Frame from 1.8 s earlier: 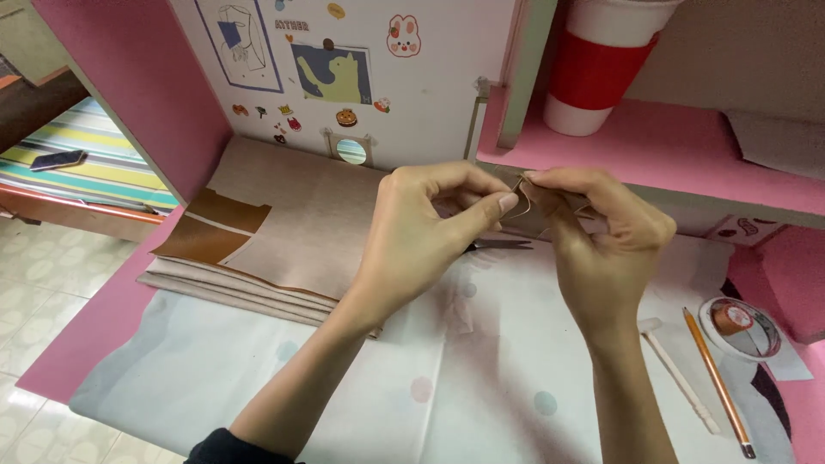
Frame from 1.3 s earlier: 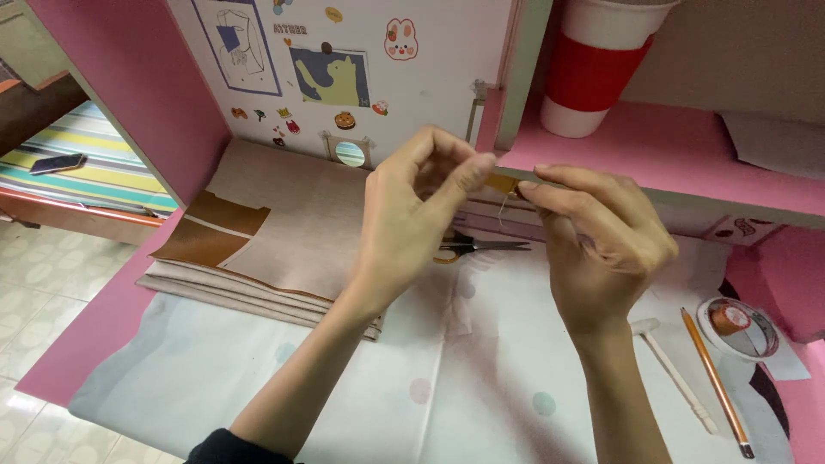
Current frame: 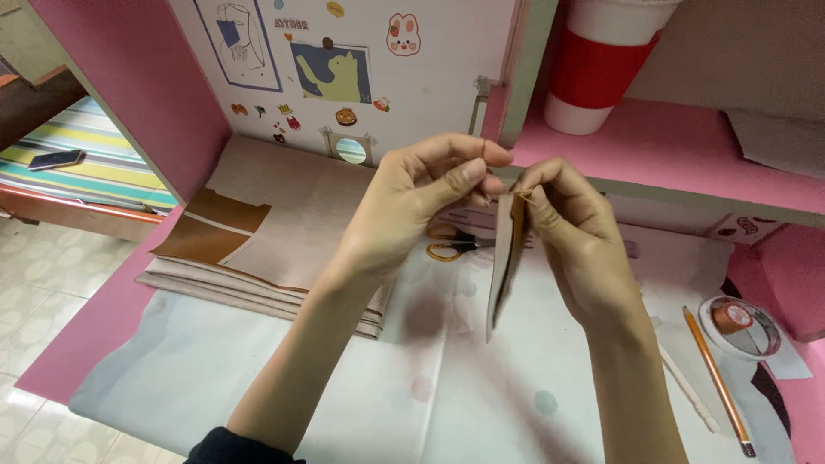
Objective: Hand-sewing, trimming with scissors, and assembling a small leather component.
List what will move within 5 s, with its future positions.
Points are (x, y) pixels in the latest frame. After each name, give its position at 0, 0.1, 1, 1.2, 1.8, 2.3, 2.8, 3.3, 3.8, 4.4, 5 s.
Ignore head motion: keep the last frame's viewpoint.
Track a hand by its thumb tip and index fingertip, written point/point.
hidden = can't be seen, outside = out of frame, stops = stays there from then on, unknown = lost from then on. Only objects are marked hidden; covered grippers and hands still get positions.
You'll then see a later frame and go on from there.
small brown stitched leather piece: (508, 255) (500, 248) (539, 271) (530, 265) (524, 239) (536, 245) (530, 249) (532, 246) (542, 262) (545, 267) (522, 272)
sewing needle with white thread: (503, 184) (510, 194) (529, 205) (517, 199) (495, 174) (527, 192) (525, 190) (527, 188) (527, 195) (519, 207) (518, 212)
left hand: (486, 165)/(505, 157) (492, 173)/(514, 169) (519, 211)/(548, 197) (507, 203)/(523, 200) (484, 155)/(489, 168) (519, 192)/(514, 196) (511, 191)/(514, 202) (518, 194)/(519, 202) (514, 197)/(511, 206) (506, 200)/(506, 218) (511, 210)/(501, 185)
right hand: (530, 191)/(522, 197) (527, 197)/(526, 207) (510, 206)/(492, 203) (506, 210)/(488, 208) (536, 184)/(527, 184) (554, 186)/(548, 180) (554, 187)/(545, 186) (552, 188)/(545, 191) (551, 192)/(550, 209) (541, 202)/(539, 222) (511, 223)/(507, 220)

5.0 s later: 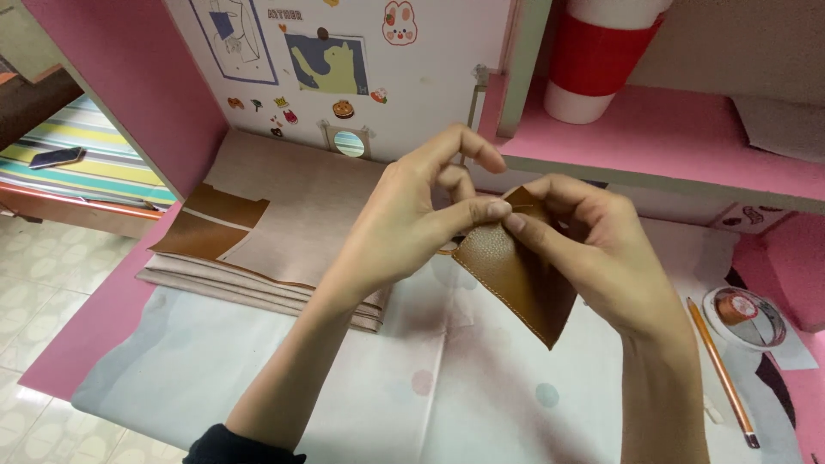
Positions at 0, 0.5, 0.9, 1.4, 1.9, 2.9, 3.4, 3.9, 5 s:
small brown stitched leather piece: (520, 266) (521, 262) (522, 266) (535, 270) (532, 267) (526, 257) (530, 254) (542, 215) (541, 217)
sewing needle with white thread: (514, 205) (525, 209) (524, 213) (531, 215) (538, 205) (520, 203) (546, 212) (529, 162) (533, 175)
left hand: (507, 203)/(497, 177) (515, 189)/(512, 197) (514, 204)/(505, 205) (509, 201)/(510, 207) (521, 197)/(533, 199) (508, 192)/(504, 203) (542, 195)/(548, 206) (511, 163)/(510, 166) (519, 177)/(516, 185)
right hand: (509, 216)/(504, 212) (512, 229)/(543, 153) (501, 235)/(547, 142) (511, 225)/(560, 134) (519, 205)/(555, 131) (516, 217)/(513, 158) (528, 190)/(535, 207) (560, 163)/(559, 155) (555, 168)/(569, 168)

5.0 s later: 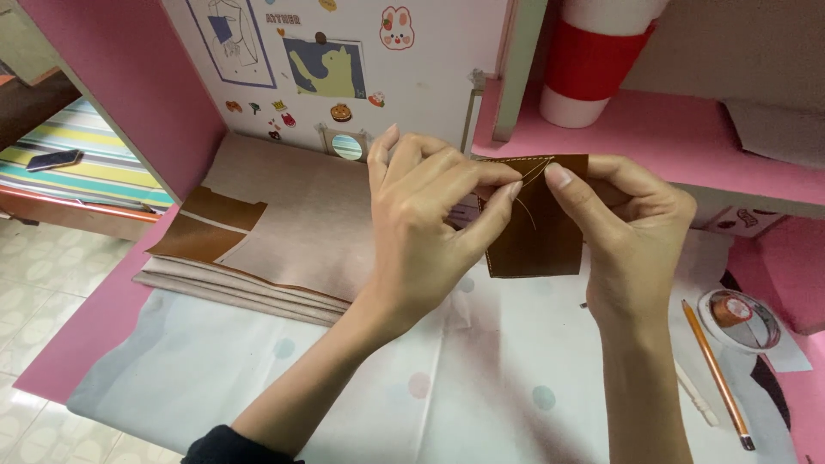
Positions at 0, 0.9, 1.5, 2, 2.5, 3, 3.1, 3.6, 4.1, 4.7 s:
small brown stitched leather piece: (538, 219) (533, 227) (534, 224) (532, 223) (532, 230) (534, 231) (534, 232) (512, 231) (511, 238) (518, 241)
sewing needle with white thread: (528, 178) (507, 165) (516, 173) (511, 177) (508, 179) (507, 181) (509, 180) (501, 178) (512, 189) (511, 202)
left hand: (515, 180)/(512, 188) (487, 160)/(491, 170) (495, 176)/(498, 179) (495, 172)/(493, 181) (485, 171)/(488, 183) (487, 172)/(488, 185) (489, 175)/(491, 188) (480, 177)/(486, 163) (498, 180)/(497, 163) (489, 189)/(493, 196)
right hand: (551, 171)/(565, 171) (544, 170)/(547, 167) (541, 174)/(533, 170) (546, 173)/(542, 190) (542, 178)/(540, 197) (541, 180)/(538, 193) (539, 180)/(534, 194) (511, 202)/(520, 168) (503, 205)/(553, 139) (495, 215)/(549, 141)

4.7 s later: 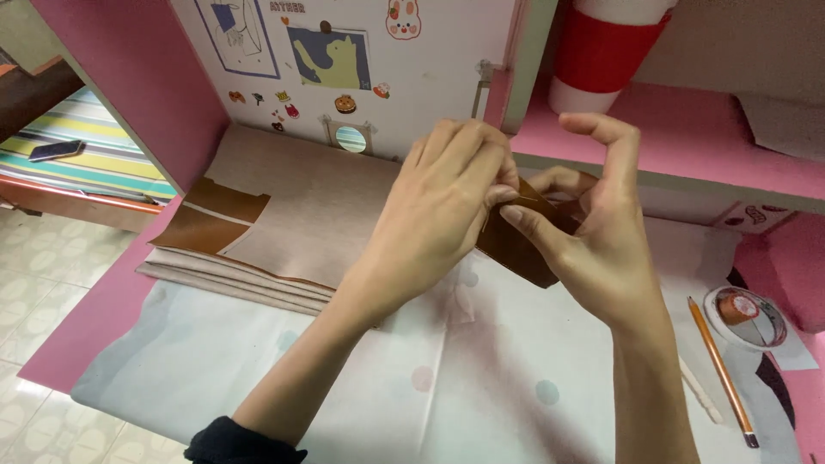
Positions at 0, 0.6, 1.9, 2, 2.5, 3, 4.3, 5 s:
small brown stitched leather piece: (526, 235) (515, 273) (531, 208) (530, 207) (521, 219) (509, 230) (504, 250) (504, 248)
sewing needle with white thread: (520, 195) (547, 214) (530, 158) (531, 158) (517, 182) (491, 168) stops
left hand: (497, 181)/(501, 188) (534, 194)/(525, 207) (510, 161)/(514, 170) (511, 161)/(516, 168) (511, 161)/(519, 128) (474, 130)/(499, 140) (492, 143)/(497, 140) (497, 151)/(481, 138)
right hand: (502, 208)/(559, 132) (508, 209)/(545, 146) (544, 161)/(558, 170) (542, 162)/(556, 172) (518, 173)/(530, 170) (500, 191)/(502, 193) (496, 206)/(512, 227) (497, 204)/(517, 228)

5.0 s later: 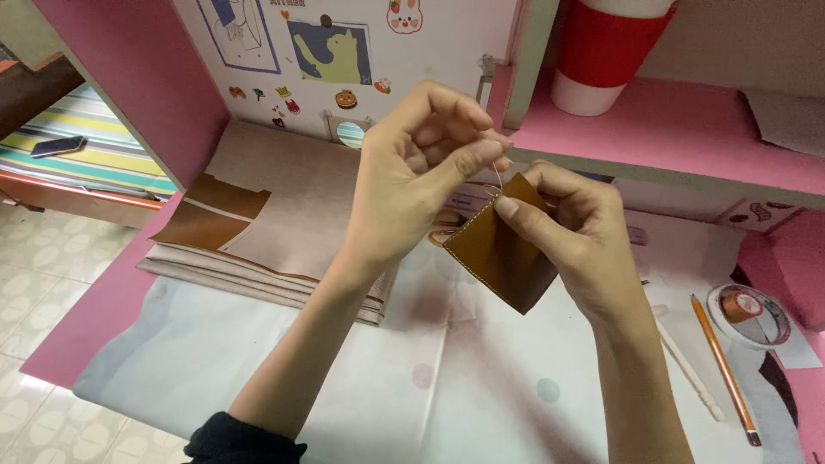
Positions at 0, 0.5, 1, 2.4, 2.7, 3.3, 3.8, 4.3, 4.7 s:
small brown stitched leather piece: (508, 245) (506, 245) (500, 254) (495, 234) (468, 236) (479, 211) (522, 214) stops
sewing needle with white thread: (498, 168) (494, 169) (476, 164) (513, 165) (500, 130) (488, 167) (501, 172) stops
left hand: (501, 145)/(485, 132) (499, 163)/(473, 164) (463, 153)/(460, 180) (513, 162)/(493, 91) (484, 133)/(468, 69) (475, 138)/(507, 127) (477, 164)/(493, 161) (472, 160)/(491, 179) (477, 162)/(491, 178)
right hand: (500, 200)/(521, 225) (502, 202)/(520, 224) (487, 207)/(506, 233) (495, 189)/(497, 206) (483, 200)/(481, 190) (512, 179)/(503, 158) (534, 167)/(534, 164) (542, 166)/(540, 165) (540, 167)/(540, 168)

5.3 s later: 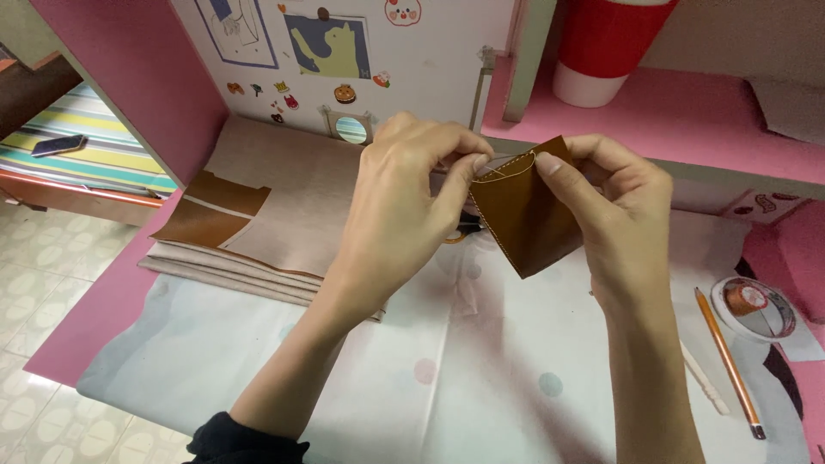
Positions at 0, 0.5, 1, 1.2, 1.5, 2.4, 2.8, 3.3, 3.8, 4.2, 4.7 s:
small brown stitched leather piece: (530, 208) (529, 212) (522, 204) (544, 201) (544, 206) (540, 217) (528, 223) (538, 220) (538, 223) (520, 254) (509, 225)
sewing needle with white thread: (500, 165) (501, 165) (499, 165) (501, 152) (505, 166) (501, 176) (525, 173) (537, 181) (537, 183) (544, 192) (507, 170)
left hand: (474, 157)/(488, 174) (475, 157)/(493, 170) (473, 154)/(489, 165) (467, 152)/(489, 156) (476, 158)/(498, 159) (479, 159)/(496, 169) (495, 167)/(509, 149) (520, 169)/(513, 171) (526, 172)/(508, 172) (530, 170)/(518, 182) (500, 139)/(522, 131)
right hand: (543, 158)/(542, 159) (539, 160)/(535, 163) (530, 166)/(523, 162) (555, 158)/(548, 158) (551, 160)/(546, 163) (538, 174)/(536, 179) (514, 182)/(515, 187) (516, 193)/(525, 183) (518, 203)/(519, 192) (502, 196)/(501, 216) (500, 182)/(503, 187)

